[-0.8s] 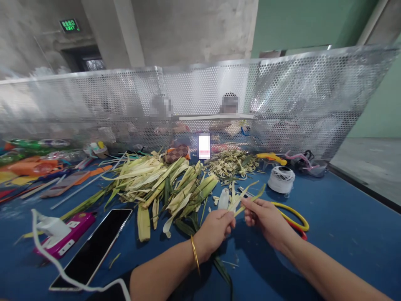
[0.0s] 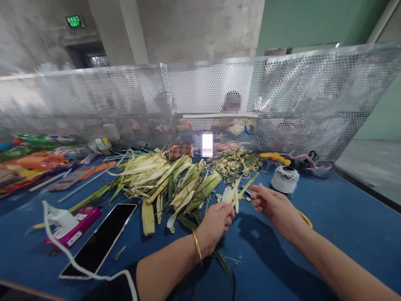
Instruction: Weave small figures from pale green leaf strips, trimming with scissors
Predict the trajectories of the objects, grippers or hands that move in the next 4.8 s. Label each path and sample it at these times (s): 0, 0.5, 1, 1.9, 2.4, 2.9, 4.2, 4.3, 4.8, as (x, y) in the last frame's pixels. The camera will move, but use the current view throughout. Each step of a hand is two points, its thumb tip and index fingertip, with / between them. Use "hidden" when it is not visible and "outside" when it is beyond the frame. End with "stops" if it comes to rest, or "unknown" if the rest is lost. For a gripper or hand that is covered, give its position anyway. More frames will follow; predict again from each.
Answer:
pale green leaf strip: (234, 191) (245, 194) (250, 200) (249, 203) (236, 197) (248, 204) (249, 202) (249, 203) (247, 204)
long pale green leaf strip: (245, 189) (253, 198) (249, 210) (252, 212) (276, 187) (253, 208) (252, 201) (252, 202) (249, 203)
left hand: (232, 206)/(232, 217) (242, 209)/(237, 222) (247, 211)/(251, 230) (245, 220)/(243, 227) (236, 212)/(239, 217) (249, 227)/(251, 233) (243, 218)/(243, 227) (242, 218)/(242, 227) (238, 215)/(240, 226)
right hand: (255, 186)/(250, 189) (255, 189)/(260, 196) (244, 198)/(243, 201) (244, 200)/(246, 206) (271, 178)/(269, 175) (245, 197)/(245, 201) (242, 200)/(244, 205) (245, 198)/(247, 202) (251, 193)/(254, 196)

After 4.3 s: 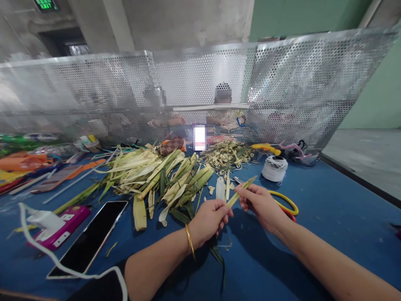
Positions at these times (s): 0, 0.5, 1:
right hand: (234, 188)/(237, 192) (240, 183)/(244, 186) (246, 178)/(252, 183)

